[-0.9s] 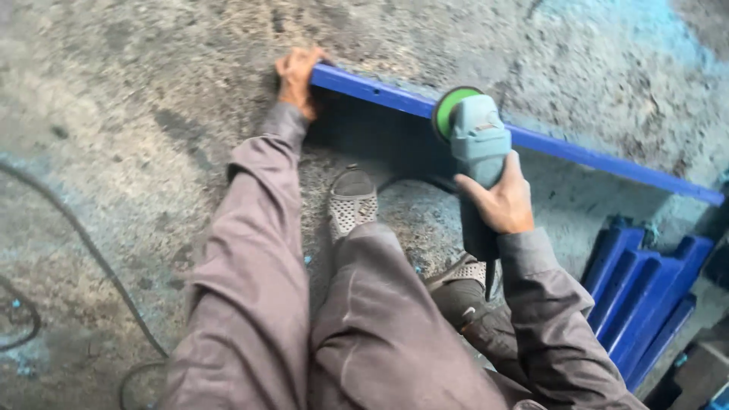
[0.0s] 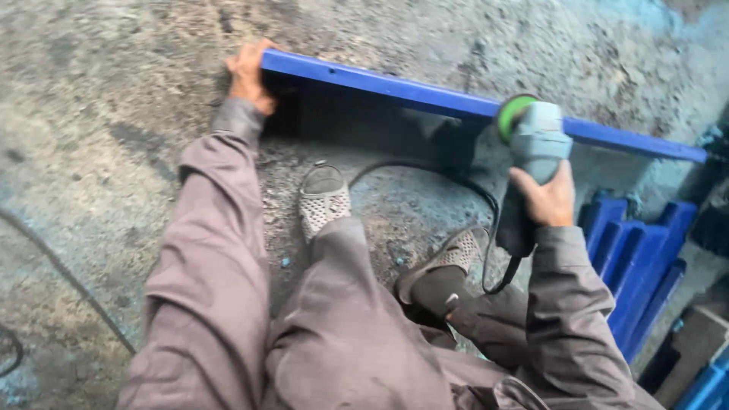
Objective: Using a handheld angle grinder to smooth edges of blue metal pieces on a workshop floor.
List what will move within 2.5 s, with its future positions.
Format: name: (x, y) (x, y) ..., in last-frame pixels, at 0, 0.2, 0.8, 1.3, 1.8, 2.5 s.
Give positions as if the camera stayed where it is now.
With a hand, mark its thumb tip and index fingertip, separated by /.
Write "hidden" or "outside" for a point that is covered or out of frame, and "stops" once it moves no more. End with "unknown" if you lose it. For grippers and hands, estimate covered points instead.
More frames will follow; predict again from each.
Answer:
angle grinder with green disc: (533, 165) (551, 171) (329, 115) (537, 166) (470, 150) (639, 203)
long blue metal piece: (484, 109) (484, 105) (472, 111) (486, 107) (530, 125) (516, 131)
left hand: (277, 87)/(285, 57) (292, 84)/(273, 48) (289, 75)/(281, 48) (288, 87)/(272, 54) (322, 83)/(324, 56) (332, 98)/(357, 73)
right hand: (511, 173)/(543, 156) (535, 172)/(563, 164) (314, 145)/(347, 101) (514, 174)/(545, 157) (451, 167)/(488, 144) (623, 205)/(646, 201)

